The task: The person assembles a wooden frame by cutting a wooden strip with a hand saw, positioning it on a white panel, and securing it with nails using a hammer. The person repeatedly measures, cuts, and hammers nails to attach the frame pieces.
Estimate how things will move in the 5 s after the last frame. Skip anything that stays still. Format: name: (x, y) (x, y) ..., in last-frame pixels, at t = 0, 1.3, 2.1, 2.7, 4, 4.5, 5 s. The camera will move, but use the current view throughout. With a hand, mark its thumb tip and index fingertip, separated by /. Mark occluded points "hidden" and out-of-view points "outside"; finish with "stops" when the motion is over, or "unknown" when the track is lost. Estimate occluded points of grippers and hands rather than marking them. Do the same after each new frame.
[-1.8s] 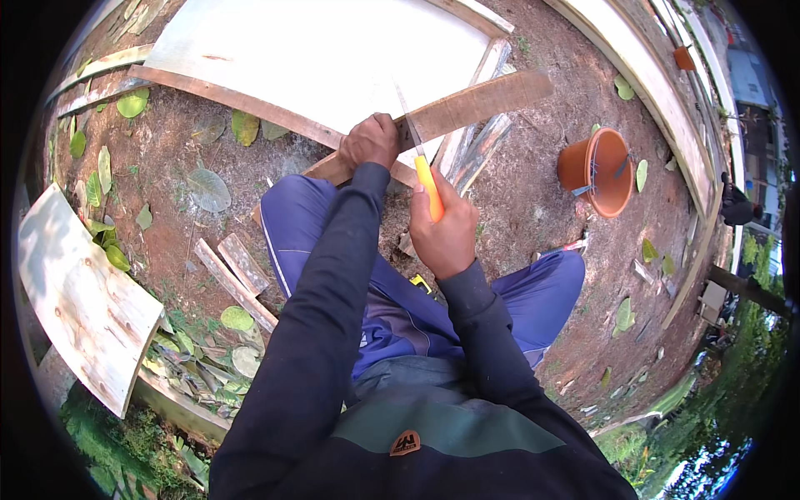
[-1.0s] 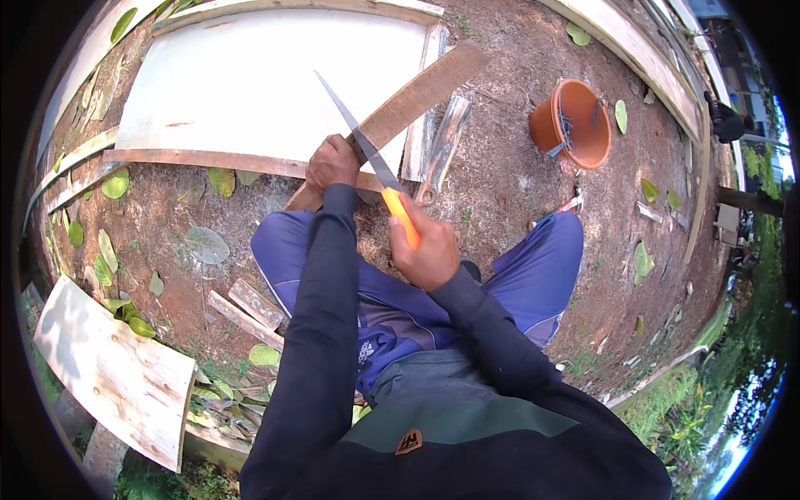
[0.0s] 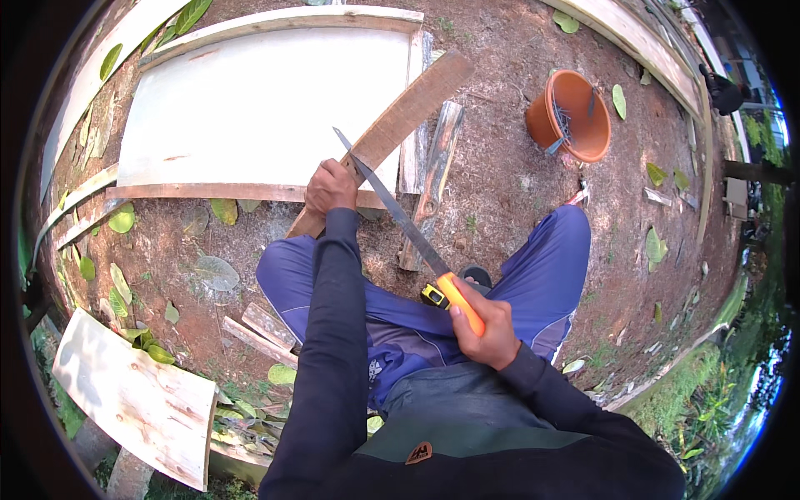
hand saw with orange handle: (412, 234) (368, 163) (357, 180) (367, 174) (424, 246) (395, 204) (378, 143)
long brown wooden strip: (362, 157) (363, 151) (356, 151) (369, 147) (355, 149) (352, 151) (381, 146)
left hand: (328, 163)/(332, 176) (327, 161)/(330, 174) (319, 167)/(319, 179) (333, 167)/(327, 177) (329, 165)/(318, 171) (326, 165)/(319, 172) (355, 152)/(356, 161)
right hand: (447, 301)/(449, 267) (386, 224)/(390, 201) (393, 245)/(396, 220) (398, 241)/(403, 215) (459, 295)/(443, 281) (422, 261)/(419, 232) (402, 197)/(408, 174)

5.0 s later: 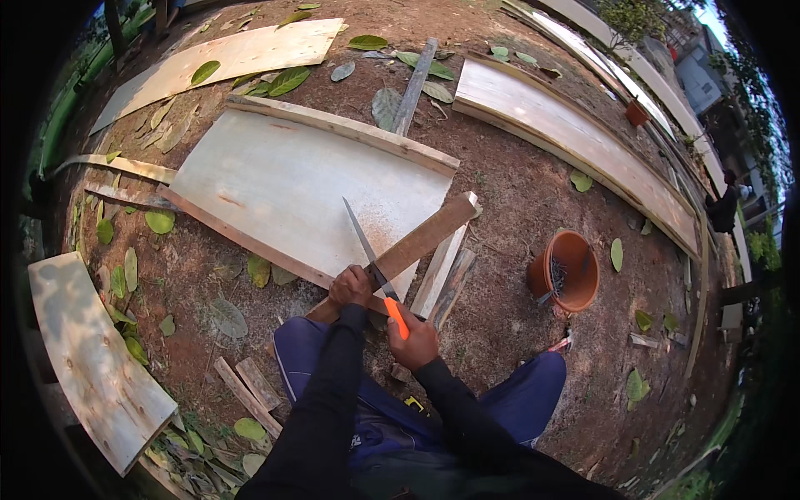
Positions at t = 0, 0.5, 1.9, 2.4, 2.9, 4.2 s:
hand saw with orange handle: (379, 272) (385, 319) (454, 293) (453, 311) stops
long brown wooden strip: (379, 271) (354, 284) (319, 306) (324, 308) (324, 308) (303, 330)
short brown wooden offcut: hidden hidden (402, 252) (406, 251) (436, 268) (251, 396)
left hand: (356, 271)/(354, 280) (338, 280)/(330, 281) (335, 275)/(333, 282) (342, 275)/(339, 282) (342, 281)/(336, 282) (259, 376)/(249, 361)
right hand: (390, 320)/(398, 302) (420, 383)/(422, 361) (419, 337)/(440, 320) (410, 231)/(416, 235) (436, 259)/(448, 249) (400, 378)/(401, 360)

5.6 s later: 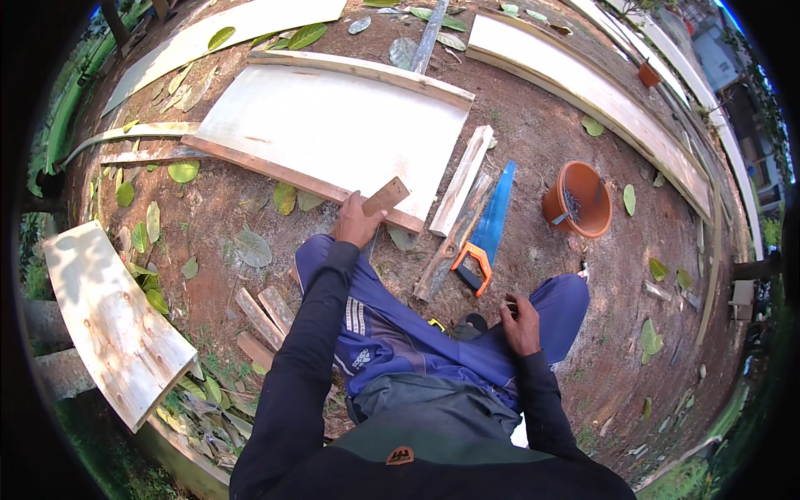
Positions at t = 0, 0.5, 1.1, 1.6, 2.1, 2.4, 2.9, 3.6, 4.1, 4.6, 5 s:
long brown wooden strip: (362, 215) (352, 206) (380, 230) (408, 260) (419, 245) (375, 222) (305, 137) (307, 113) (297, 118) (306, 116) (307, 112)
left hand: (380, 213)/(353, 193) (364, 209)/(340, 189) (310, 193)/(319, 186) (333, 204)/(361, 191) (415, 266)/(420, 260) (388, 247)/(385, 239) (308, 160)/(291, 139) (286, 157)/(281, 144) (283, 165)/(265, 163) (297, 166)/(260, 158) (321, 204)/(304, 201)
right hand: (501, 307)/(507, 295) (493, 310)/(498, 299) (467, 298)/(474, 277) (469, 317)/(440, 305) (425, 314)/(433, 284) (499, 317)/(509, 296) (601, 356)/(605, 351) (600, 429)/(594, 418) (627, 349)/(621, 348) (596, 315)/(595, 317) (541, 274)/(544, 276)

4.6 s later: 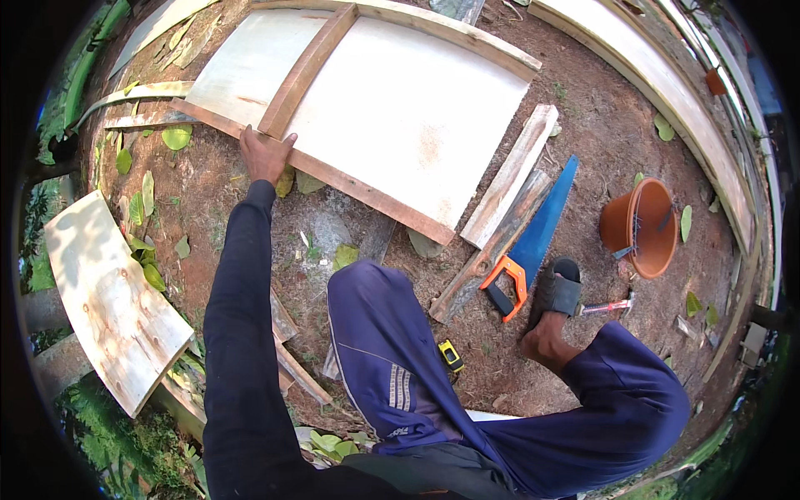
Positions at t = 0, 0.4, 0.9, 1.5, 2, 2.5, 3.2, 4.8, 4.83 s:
pale wooden strip: (510, 176) (510, 176) (512, 162) (488, 134) (477, 125) (472, 129) (416, 88) (377, 101) (377, 101)
weathered dark-streaked wooden strip: (492, 247) (492, 247) (492, 247) (492, 247) (492, 247) (492, 247) (492, 247) (483, 141) (483, 141)
left hand: (293, 135)/(247, 126) (318, 191)/(298, 183) (498, 225)/(480, 202) (479, 180)/(462, 160) (482, 156)/(460, 140) (462, 192)/(448, 153) (380, 134)/(365, 109) (470, 174)/(453, 155) (471, 173)/(453, 154)
right hand: (627, 366)/(624, 364) (581, 304)/(583, 303) (503, 253)/(500, 249) (503, 292)/(500, 278) stops

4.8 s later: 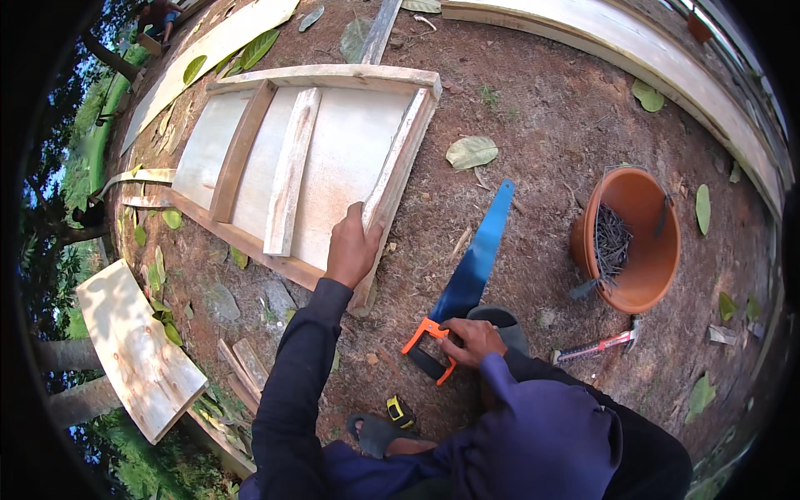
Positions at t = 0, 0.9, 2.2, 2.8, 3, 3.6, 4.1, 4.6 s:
weathered dark-streaked wooden strip: (389, 185) (390, 186) (399, 194) (390, 176) (388, 181) (435, 207) (418, 254) (430, 279)
left hand: (380, 223)/(363, 206) (399, 207)/(369, 190) (405, 220)/(395, 223) (382, 226)/(377, 224) (379, 230)/(375, 228) (384, 317)/(383, 273) (374, 338)/(368, 298) (371, 333)/(351, 302)
right hand: (441, 343)/(446, 329) (443, 336)/(447, 321) (371, 306)/(388, 296) (405, 301)/(421, 291) (409, 299)/(425, 291) (474, 231)/(484, 191) (475, 240)/(478, 200) (506, 216)/(495, 215)

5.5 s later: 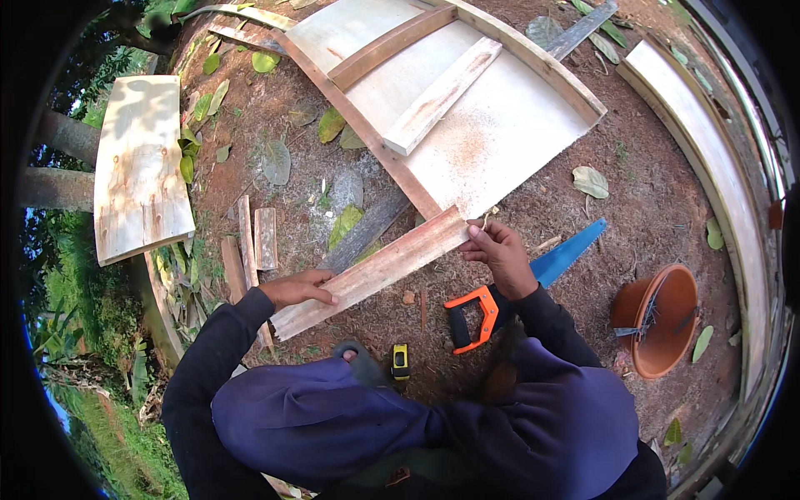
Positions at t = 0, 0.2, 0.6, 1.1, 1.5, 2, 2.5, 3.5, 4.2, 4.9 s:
hand saw with orange handle: (540, 272) (540, 272) (540, 272) (522, 283) (517, 296) (517, 272) (517, 272) (477, 230) (473, 267) (486, 239)
weathered dark-streaked wooden strip: (372, 271) (370, 229) (377, 232) (387, 244) (374, 236) (375, 234) (369, 247) (370, 256) (374, 253) (377, 249)
left hand: (335, 299)/(342, 287) (342, 250)/(330, 242) (358, 255)/(340, 234) (382, 267)/(367, 228) (371, 261)/(354, 227) (406, 237)/(383, 202) (391, 245)/(373, 229) (409, 234)/(386, 239) (394, 223)/(386, 235) (392, 222)/(386, 228)
right hand: (474, 228)/(467, 229) (458, 198)/(455, 197) (484, 261)/(490, 244) (450, 341)/(472, 323) (471, 340)/(485, 322) (453, 302)/(476, 266) (433, 293)/(448, 267) (509, 309)/(515, 298) (514, 337)/(514, 326) (513, 304)/(512, 294)

